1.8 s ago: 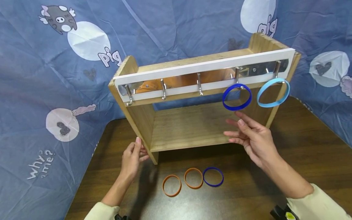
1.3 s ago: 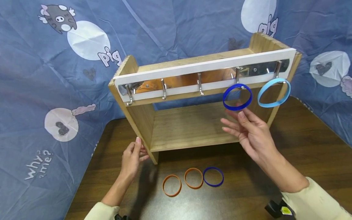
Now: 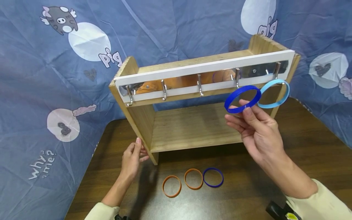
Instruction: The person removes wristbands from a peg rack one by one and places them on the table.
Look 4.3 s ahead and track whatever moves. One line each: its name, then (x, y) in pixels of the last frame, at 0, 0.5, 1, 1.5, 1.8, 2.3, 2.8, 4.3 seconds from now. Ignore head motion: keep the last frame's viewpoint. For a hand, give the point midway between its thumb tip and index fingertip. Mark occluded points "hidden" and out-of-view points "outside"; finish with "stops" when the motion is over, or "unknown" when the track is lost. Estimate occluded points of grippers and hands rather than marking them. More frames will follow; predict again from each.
dark blue wristband: (243, 100) (240, 109) (236, 125) (229, 139) (227, 149) (228, 160) (231, 167) (234, 174)
right hand: (238, 105) (238, 114) (236, 126) (232, 139) (230, 148) (233, 156) (234, 162) (237, 170)

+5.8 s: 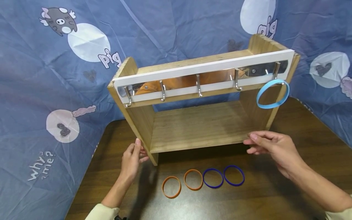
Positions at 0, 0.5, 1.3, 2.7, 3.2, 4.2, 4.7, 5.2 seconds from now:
light blue wristband: (273, 94) (273, 94) (275, 94) (275, 105) (270, 116) (255, 136) (253, 140) (254, 144)
right hand: (243, 133) (251, 118) (264, 104) (270, 114) (266, 122) (256, 138) (254, 142) (255, 145)

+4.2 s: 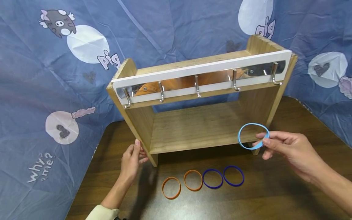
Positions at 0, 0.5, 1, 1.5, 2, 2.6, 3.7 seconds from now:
light blue wristband: (254, 136) (252, 140) (253, 144) (253, 154) (255, 163) (257, 172) (258, 171)
right hand: (255, 138) (253, 142) (254, 145) (253, 152) (256, 161) (256, 169) (257, 166)

